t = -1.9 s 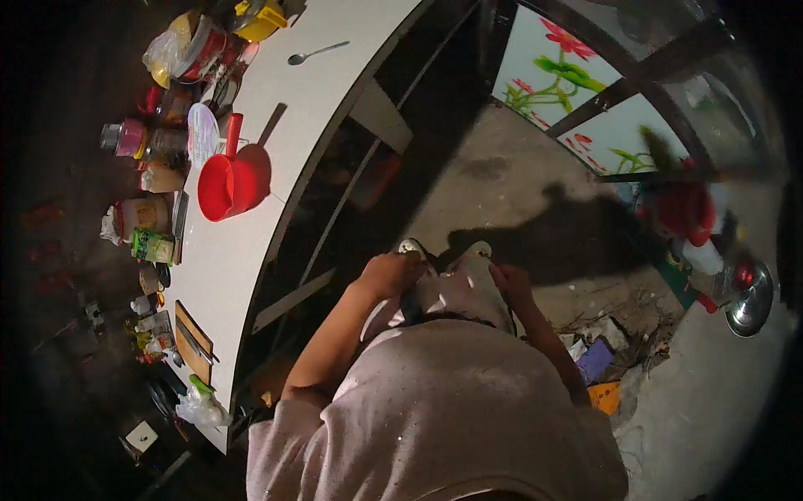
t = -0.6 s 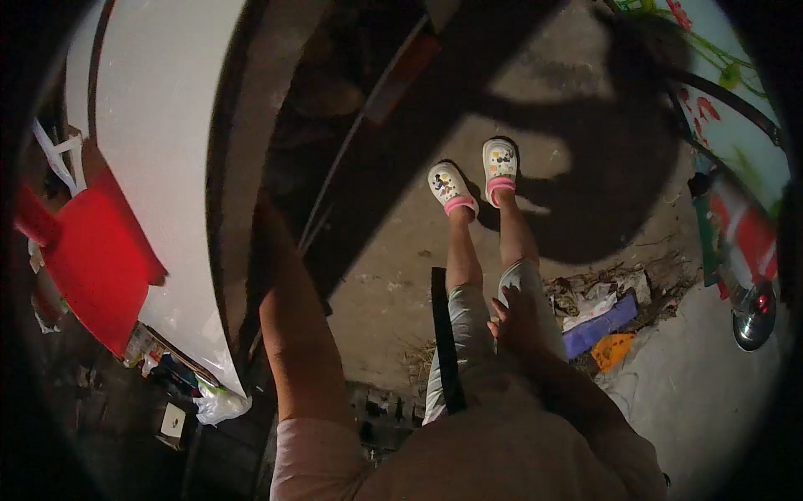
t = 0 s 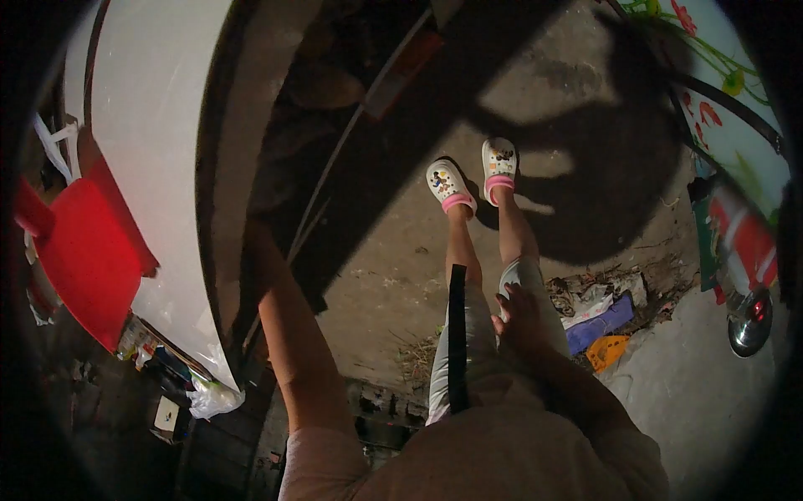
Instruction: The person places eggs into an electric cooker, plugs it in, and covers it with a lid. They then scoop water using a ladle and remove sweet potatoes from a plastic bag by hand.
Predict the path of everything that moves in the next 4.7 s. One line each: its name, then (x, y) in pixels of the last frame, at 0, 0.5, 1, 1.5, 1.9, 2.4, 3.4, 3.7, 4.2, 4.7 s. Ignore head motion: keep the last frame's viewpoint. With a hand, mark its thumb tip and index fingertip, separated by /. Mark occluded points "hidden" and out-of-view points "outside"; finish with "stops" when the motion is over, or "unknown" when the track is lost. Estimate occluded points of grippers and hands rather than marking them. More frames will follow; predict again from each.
clear plastic bag of sweet potatoes: hidden (324, 269) outside (186, 478) (167, 441) (171, 427) (174, 427) stops
left hand: (255, 207)/(239, 201) (275, 289)/(286, 271) outside/(279, 494) (202, 489)/(190, 473) (173, 447)/(162, 434) (186, 433)/(177, 425) (183, 428)/(186, 425) (182, 432)/(185, 428) (186, 435)/(187, 430) (185, 438)/(189, 434)
right hand: (495, 318)/(499, 295) (504, 316)/(507, 295) (512, 344)/(503, 321) (265, 442)/(240, 430) (200, 444)/(182, 431) (173, 443)/(169, 435) (167, 433)/(163, 429) (175, 435)/(179, 431) (180, 430)/(186, 428) (182, 428)/(188, 427)

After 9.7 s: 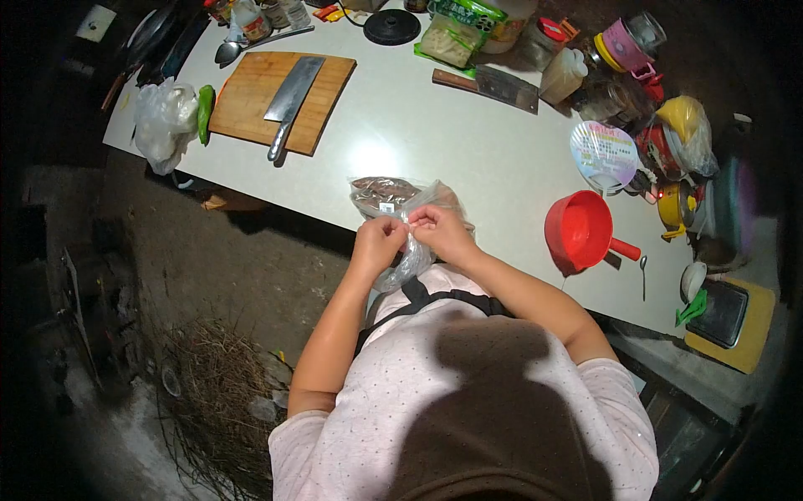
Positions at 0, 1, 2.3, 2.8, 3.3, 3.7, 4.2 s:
clear plastic bag of sweet potatoes: (406, 208) (406, 210) (398, 210) (398, 211) (401, 211) (401, 212) (398, 222)
left hand: (404, 227)/(402, 233) (397, 233)/(400, 234) (404, 238)/(400, 236) (400, 237)/(400, 236) (399, 234)/(406, 238) (406, 247)/(405, 238) (371, 228)/(387, 224)

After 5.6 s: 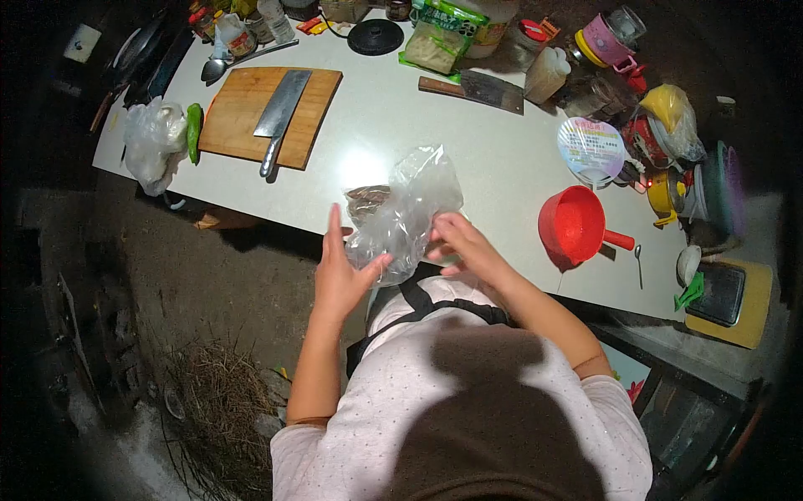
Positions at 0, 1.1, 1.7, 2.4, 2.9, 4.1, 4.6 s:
clear plastic bag of sweet potatoes: (404, 213) (419, 232) (437, 208) (461, 195) (468, 200) (465, 204) (470, 185)
large curved sweet potato: hidden hidden (428, 214) (453, 208) (468, 205) (460, 214) (458, 209)
left hand: (383, 255)/(343, 214) (338, 207)/(361, 216) (350, 183)/(380, 192) (377, 199)/(391, 194) (437, 214)/(421, 191) (398, 180)/(409, 187) (426, 203)/(386, 169)
right hand: (438, 221)/(432, 232) (487, 229)/(499, 195) (500, 167)/(488, 170) (521, 199)/(508, 187) (513, 158)/(503, 159) (474, 209)/(477, 165) (496, 209)/(490, 189)

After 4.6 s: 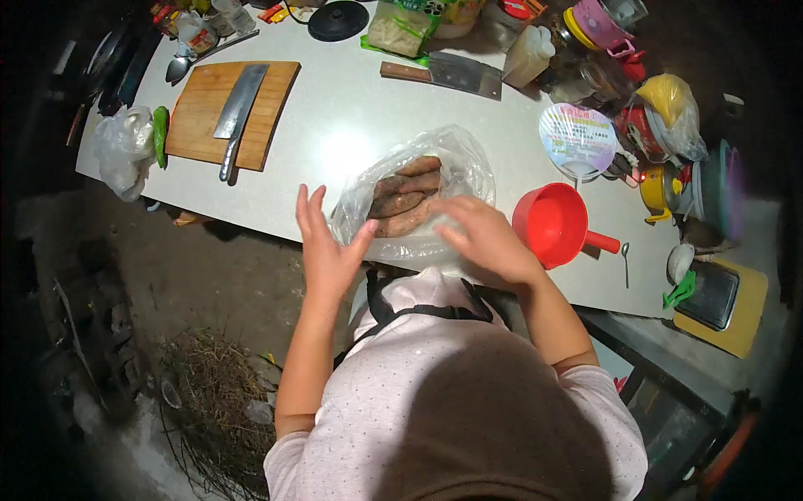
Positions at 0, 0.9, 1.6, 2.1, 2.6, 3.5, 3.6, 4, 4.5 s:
clear plastic bag of sweet potatoes: (414, 198) (419, 212) (418, 211) (412, 212) (407, 212) (405, 231) stops
large curved sweet potato: (408, 220) (408, 220) (408, 220) (423, 210) (416, 217) (459, 207) (454, 212) (391, 217) (248, 282)
left hand: (364, 221)/(318, 185) (357, 237)/(349, 204) (352, 253)/(346, 211) (350, 256)/(355, 213) (347, 253)/(350, 210) (347, 246)/(342, 219) (364, 249)/(352, 214) (394, 269)/(365, 232) (265, 304)/(260, 278)
right hand: (443, 226)/(439, 201) (438, 227)/(436, 193) (452, 244)/(437, 204) (379, 227)/(378, 223) (370, 227)/(368, 213) (492, 189)/(480, 166) (486, 194)/(473, 167) (407, 225)/(397, 182) (440, 227)/(439, 224)

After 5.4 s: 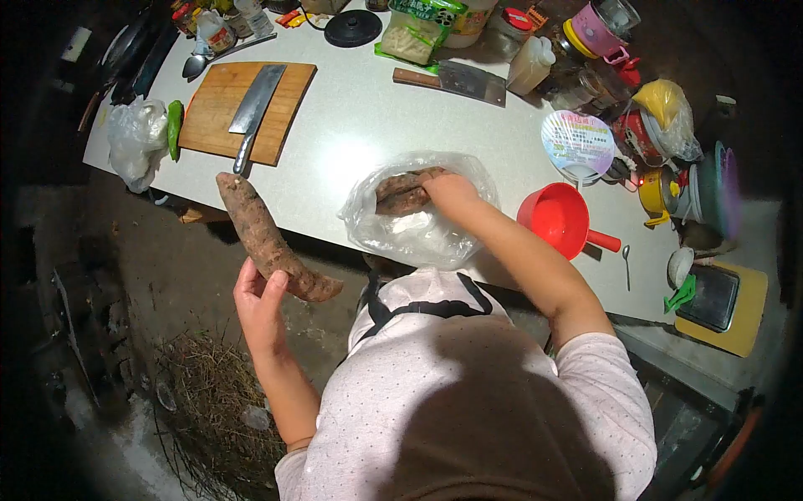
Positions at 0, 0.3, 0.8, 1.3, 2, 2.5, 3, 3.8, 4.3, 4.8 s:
large curved sweet potato: (263, 247) (263, 240) (272, 232) (289, 227) (285, 240) (229, 272) (224, 261) (253, 231) (269, 226) (270, 225)
small tapered sweet potato: (405, 200) (424, 194) (429, 194) (421, 180) (328, 208) (264, 242) (253, 235) (281, 219) (294, 219) (296, 219)
left hand: (278, 272)/(274, 249) (277, 265)/(275, 243) (281, 257)/(282, 235) (285, 251)/(298, 224) (253, 253)/(304, 214) (207, 291)/(249, 255) (203, 278)/(237, 245) (229, 248)/(269, 222) (247, 240)/(284, 216) (250, 239)/(285, 224)
right hand: (430, 195)/(429, 184) (436, 194)/(437, 175) (461, 177)/(451, 169) (444, 148)/(441, 144) (355, 178)/(375, 174) (418, 203)/(416, 195) (442, 229)/(422, 223) (466, 261)/(463, 261) stops

